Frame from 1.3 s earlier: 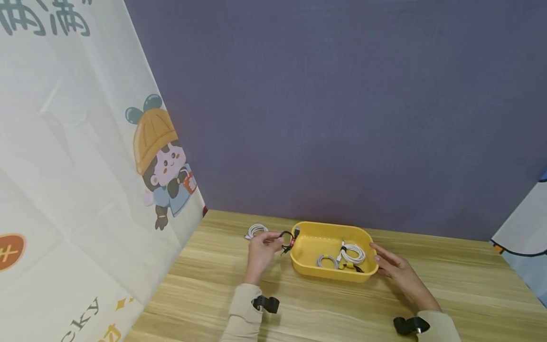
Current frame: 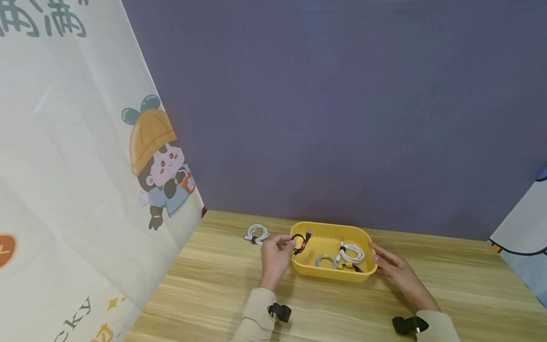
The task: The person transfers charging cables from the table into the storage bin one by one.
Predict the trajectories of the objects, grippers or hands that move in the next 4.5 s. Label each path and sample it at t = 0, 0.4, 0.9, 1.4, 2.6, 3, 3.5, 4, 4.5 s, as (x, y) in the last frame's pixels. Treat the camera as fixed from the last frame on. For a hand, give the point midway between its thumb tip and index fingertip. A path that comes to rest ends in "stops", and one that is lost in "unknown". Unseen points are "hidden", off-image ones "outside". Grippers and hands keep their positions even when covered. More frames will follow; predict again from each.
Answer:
coiled black cable: (299, 243) (304, 244) (311, 248) (309, 250) (315, 251) (317, 252) (311, 260) (306, 259) (306, 259)
left hand: (297, 242) (301, 241) (310, 245) (308, 245) (311, 250) (310, 249) (307, 258) (305, 245) (300, 238)

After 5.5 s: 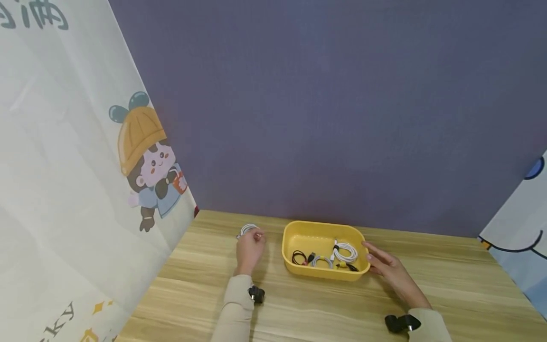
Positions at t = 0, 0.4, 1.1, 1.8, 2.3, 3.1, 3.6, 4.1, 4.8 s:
coiled white cable: (249, 230) (251, 232) (251, 233) (251, 236) (252, 237) (253, 238) (254, 237) (257, 233) (261, 229)
left hand: (266, 236) (258, 238) (253, 240) (252, 242) (255, 245) (259, 248) (260, 246) (262, 245) (265, 242)

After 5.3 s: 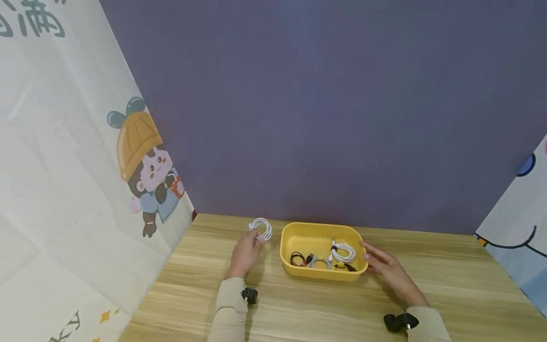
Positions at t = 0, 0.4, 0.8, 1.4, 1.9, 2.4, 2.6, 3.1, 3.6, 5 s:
coiled white cable: (261, 229) (265, 228) (269, 228) (273, 227) (278, 227) (279, 233) (279, 234) (282, 236) (287, 245) (302, 243)
left hand: (265, 242) (269, 240) (272, 240) (277, 239) (280, 240) (281, 247) (283, 248) (287, 252) (290, 257) (307, 255)

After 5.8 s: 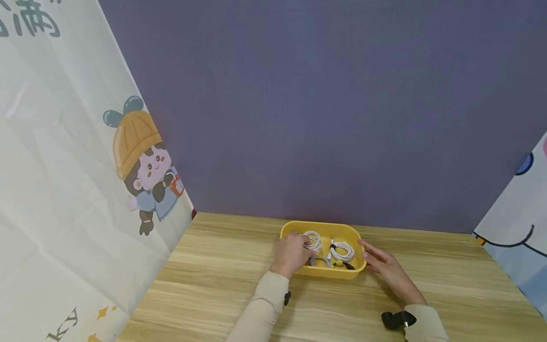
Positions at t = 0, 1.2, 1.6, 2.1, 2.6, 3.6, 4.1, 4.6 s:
coiled white cable: (311, 241) (322, 234) (325, 230) (326, 225) (326, 231) (326, 226) stops
left hand: (316, 250) (325, 242) (329, 238) (332, 232) (330, 237) (325, 234) (306, 209) (294, 213)
right hand: (365, 248) (367, 234) (368, 228) (367, 222) (367, 227) (368, 230) (367, 219) (367, 218)

